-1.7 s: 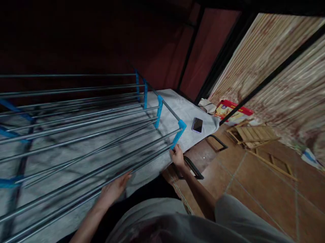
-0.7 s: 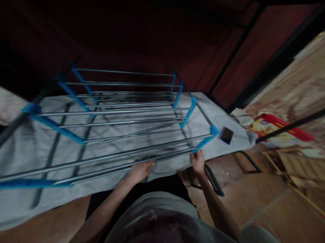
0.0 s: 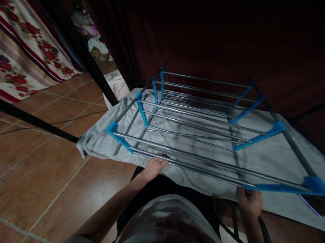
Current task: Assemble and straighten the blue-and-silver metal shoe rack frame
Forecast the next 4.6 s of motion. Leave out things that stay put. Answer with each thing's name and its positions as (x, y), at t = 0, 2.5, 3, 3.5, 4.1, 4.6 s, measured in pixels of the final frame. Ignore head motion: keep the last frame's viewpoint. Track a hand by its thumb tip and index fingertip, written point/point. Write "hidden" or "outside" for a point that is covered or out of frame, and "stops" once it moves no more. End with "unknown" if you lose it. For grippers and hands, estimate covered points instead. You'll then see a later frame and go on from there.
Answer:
blue-and-silver metal shoe rack frame: (196, 128) (182, 119) (186, 119) (190, 116) stops
silver metal shelf rod: (188, 136) (188, 136) (188, 136) (190, 130) stops
right hand: (240, 187)/(245, 192) (255, 178)/(249, 176) (309, 186)/(304, 180) (255, 143)/(255, 137) (249, 139)/(249, 137) (252, 135)/(252, 137)

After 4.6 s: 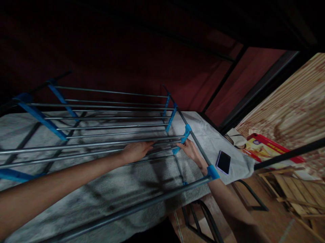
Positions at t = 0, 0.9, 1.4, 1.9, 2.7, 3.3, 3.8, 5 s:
blue-and-silver metal shoe rack frame: (114, 142) (114, 141) (115, 143) (113, 138) (112, 137) (112, 136) (110, 138) (120, 148)
silver metal shelf rod: (126, 155) (125, 154) (120, 160) (123, 153) (121, 152) (122, 153) (121, 152) (128, 163)
left hand: (152, 148)/(155, 143) (152, 148)/(155, 144) (154, 154)/(166, 147) (156, 140)/(160, 137) (156, 138)/(161, 134) stops
right hand: (177, 142)/(179, 143) (178, 143)/(178, 143) (189, 136)/(187, 131) (188, 133)/(183, 129) (189, 133)/(183, 130) (188, 133)/(182, 129) (187, 134)/(182, 129) (115, 179)/(105, 180)

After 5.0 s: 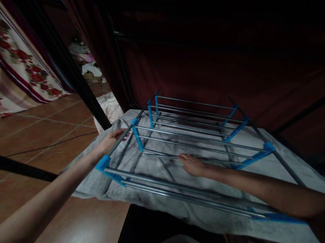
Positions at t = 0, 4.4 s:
blue-and-silver metal shoe rack frame: (190, 144) (180, 140)
silver metal shelf rod: (188, 158) (180, 157)
right hand: (186, 166)/(177, 164) (164, 157)/(166, 155)

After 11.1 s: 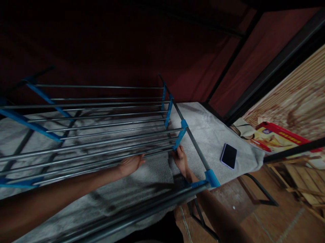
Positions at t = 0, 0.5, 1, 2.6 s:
blue-and-silver metal shoe rack frame: (109, 137) (110, 139) (108, 141) (120, 145)
silver metal shelf rod: (119, 162) (117, 162) (116, 162) (94, 169)
left hand: (144, 161)/(145, 157) (135, 161)/(136, 162) (136, 160)/(136, 162) (22, 203)/(27, 189)
right hand: (174, 153)/(173, 147) (175, 153)/(172, 148) (175, 153)/(173, 149) (100, 198)/(92, 196)

